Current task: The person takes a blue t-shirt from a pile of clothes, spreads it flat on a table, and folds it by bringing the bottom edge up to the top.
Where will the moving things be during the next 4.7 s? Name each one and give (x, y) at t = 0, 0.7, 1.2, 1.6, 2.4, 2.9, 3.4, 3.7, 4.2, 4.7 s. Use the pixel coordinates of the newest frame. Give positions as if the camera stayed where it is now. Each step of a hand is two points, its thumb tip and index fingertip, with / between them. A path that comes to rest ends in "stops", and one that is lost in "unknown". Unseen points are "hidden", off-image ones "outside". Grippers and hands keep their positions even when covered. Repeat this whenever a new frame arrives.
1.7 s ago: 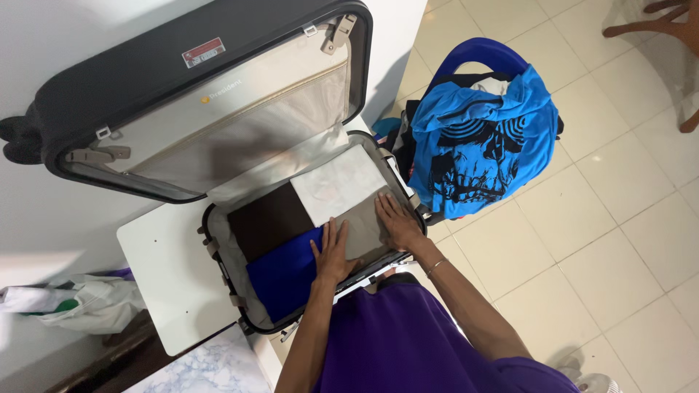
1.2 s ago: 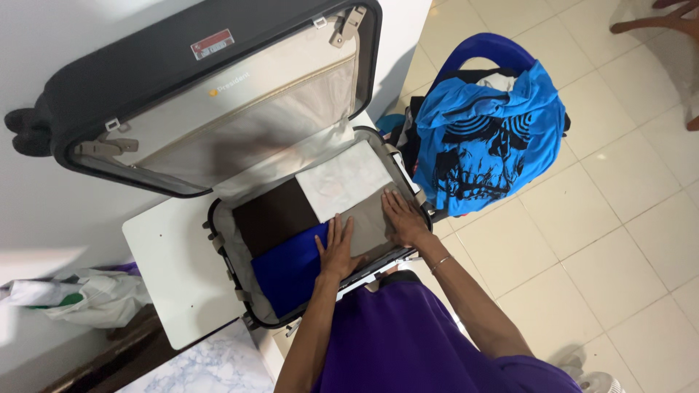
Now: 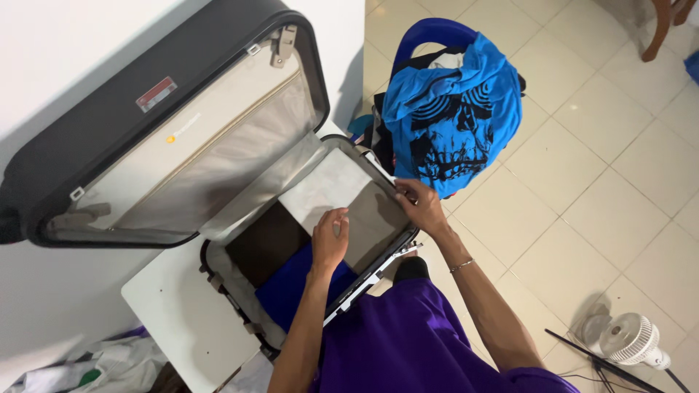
blue t-shirt with black skull print: (452, 122) (452, 122) (452, 122) (402, 178) (406, 174) (407, 181) (419, 170) (415, 168) (412, 163) (400, 159)
left hand: (345, 219)/(346, 210) (349, 193)/(346, 182) (369, 184)/(362, 164) (382, 165)/(373, 131) (387, 154)/(381, 150) (385, 157)/(383, 160) (395, 176)/(398, 166) (389, 166)/(389, 158) (385, 159)/(390, 154) (379, 158)/(383, 149)
right hand: (397, 195)/(397, 180) (415, 179)/(427, 154) (424, 163)/(431, 136) (424, 159)/(426, 150) (435, 136)/(442, 131) (452, 132)/(453, 133) (467, 132)/(473, 140) (463, 134)/(469, 140) (461, 132)/(467, 136) (455, 136)/(462, 140)

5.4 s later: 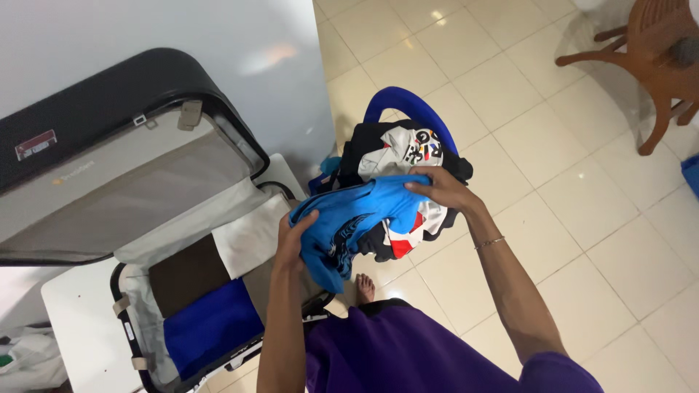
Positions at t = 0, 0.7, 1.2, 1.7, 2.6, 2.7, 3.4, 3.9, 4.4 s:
blue t-shirt with black skull print: (352, 222) (351, 220) (347, 221) (339, 225) (339, 235) (339, 234) (334, 243) (315, 263) (281, 325)
left hand: (314, 212)/(318, 208) (312, 217)/(316, 210) (313, 222)/(319, 214) (303, 224)/(313, 218) (289, 239)/(302, 231) (289, 239)/(302, 231) (282, 252)/(294, 244) (248, 281)/(260, 268) (196, 381)/(211, 354)
right hand: (407, 187)/(409, 186) (405, 179)/(408, 180) (402, 176)/(405, 175) (401, 170)/(403, 172) (382, 168)/(382, 175) (381, 168)/(382, 175) (372, 177)/(372, 184) (351, 206)/(344, 200) (283, 250)/(280, 249)

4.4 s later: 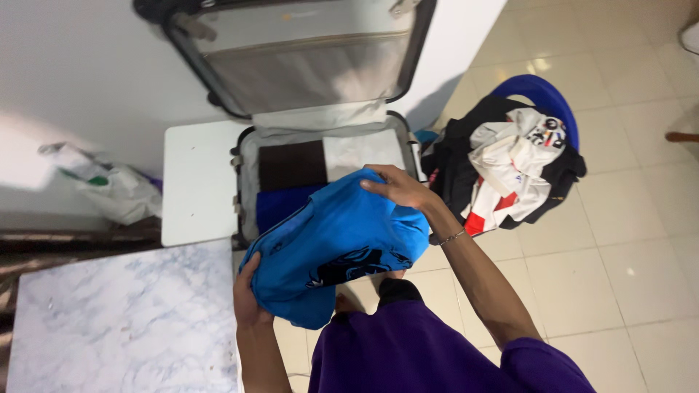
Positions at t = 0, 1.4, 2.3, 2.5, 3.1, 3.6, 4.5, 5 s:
blue t-shirt with black skull print: (333, 247) outside outside outside outside outside outside outside
left hand: (255, 255)/(271, 243) outside outside outside outside outside outside outside
right hand: (361, 185)/(357, 185) (35, 370)/(30, 365) outside outside outside outside (43, 332)/(18, 310) (113, 350)/(109, 335)

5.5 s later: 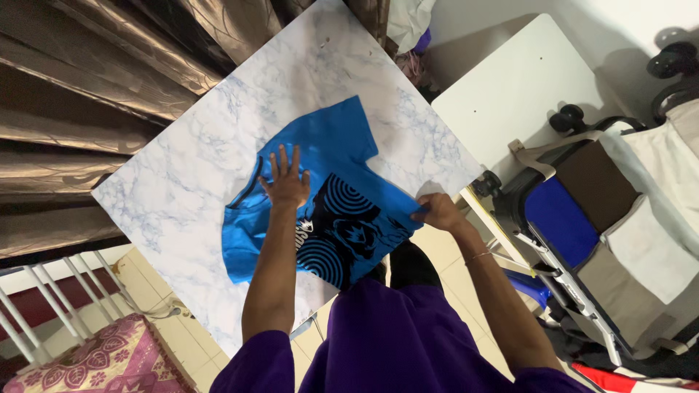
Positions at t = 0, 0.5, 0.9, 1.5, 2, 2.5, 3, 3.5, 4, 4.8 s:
blue t-shirt with black skull print: (330, 213) (333, 217) (334, 218) (334, 209) (335, 185) (334, 177) (333, 179) (330, 181) (329, 175) (318, 174)
left hand: (308, 172)/(296, 146) (284, 183)/(258, 163) (276, 189)/(246, 174) (260, 198)/(229, 193) (258, 199)/(227, 199) (260, 209)/(230, 214) (259, 215)/(230, 225) (260, 218)/(230, 230) (260, 209)/(234, 207) (247, 170)/(224, 156)
right hand: (414, 218)/(420, 211) (414, 186)/(417, 185) (419, 181)/(421, 169) (414, 141)/(413, 135) (405, 94)/(407, 88) (393, 69)/(398, 64) (391, 64)/(398, 57) (397, 87)/(407, 79) (363, 117)/(360, 92) (328, 170)/(318, 132)

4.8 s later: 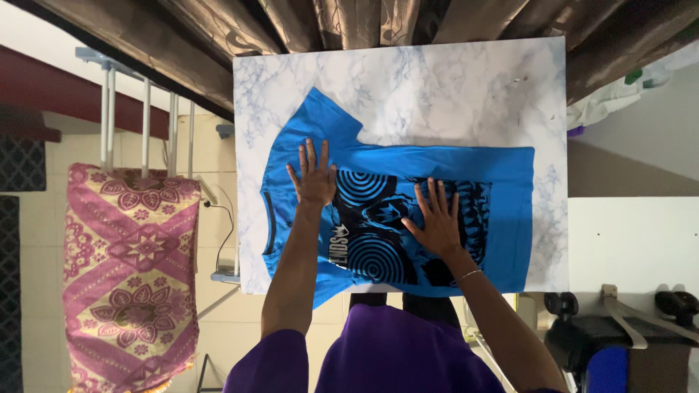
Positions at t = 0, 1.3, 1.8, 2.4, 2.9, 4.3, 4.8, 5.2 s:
blue t-shirt with black skull print: (391, 217) (389, 191) (389, 186) (391, 187) (392, 186) (391, 190) (389, 186) (391, 182)
left hand: (335, 167)/(325, 142) (333, 138)/(322, 115) (331, 137)/(320, 114) (365, 150)/(357, 127) (366, 149)/(360, 125) (365, 150)/(356, 128) (367, 148)/(360, 125) (368, 147)/(361, 123)
right hand: (402, 221)/(418, 185) (427, 157)/(436, 131) (476, 147)/(498, 124) (475, 171)/(491, 146) (418, 190)/(429, 165) (487, 216)/(506, 195) (404, 184)/(411, 159) (453, 155)/(466, 129)

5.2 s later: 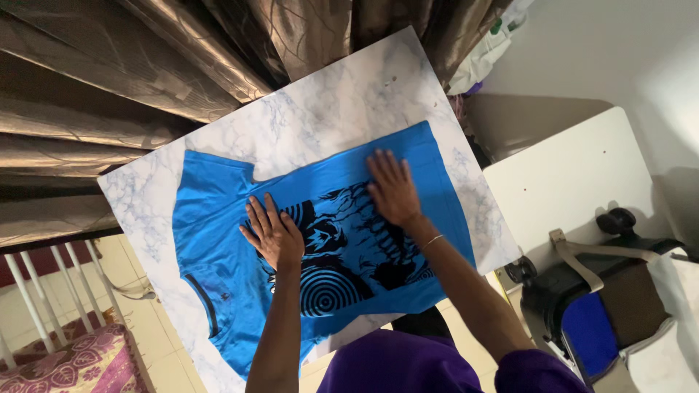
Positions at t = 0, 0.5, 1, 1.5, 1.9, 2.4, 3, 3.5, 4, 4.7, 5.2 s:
blue t-shirt with black skull print: (320, 237) (320, 234) (325, 242) (334, 242) (333, 240) (332, 241) (315, 251) (310, 249) (309, 247) stops
left hand: (282, 213)/(265, 194) (283, 209)/(265, 189) (286, 213)/(268, 192) (281, 221)/(259, 202) (279, 219)/(262, 203) (277, 219)/(258, 203) (256, 232)/(234, 215) (209, 249)/(179, 237) (266, 253)/(244, 235) (224, 268)/(201, 254) (256, 269)/(238, 251)
right hand: (369, 185)/(371, 156) (375, 181)/(380, 150) (383, 168)/(389, 140) (309, 223)/(296, 198) (358, 186)/(357, 156) (383, 176)/(390, 148) (320, 228)/(313, 199) (318, 227)/(310, 199) (314, 225)/(308, 198) (317, 224)/(310, 196) (317, 241)/(315, 212)

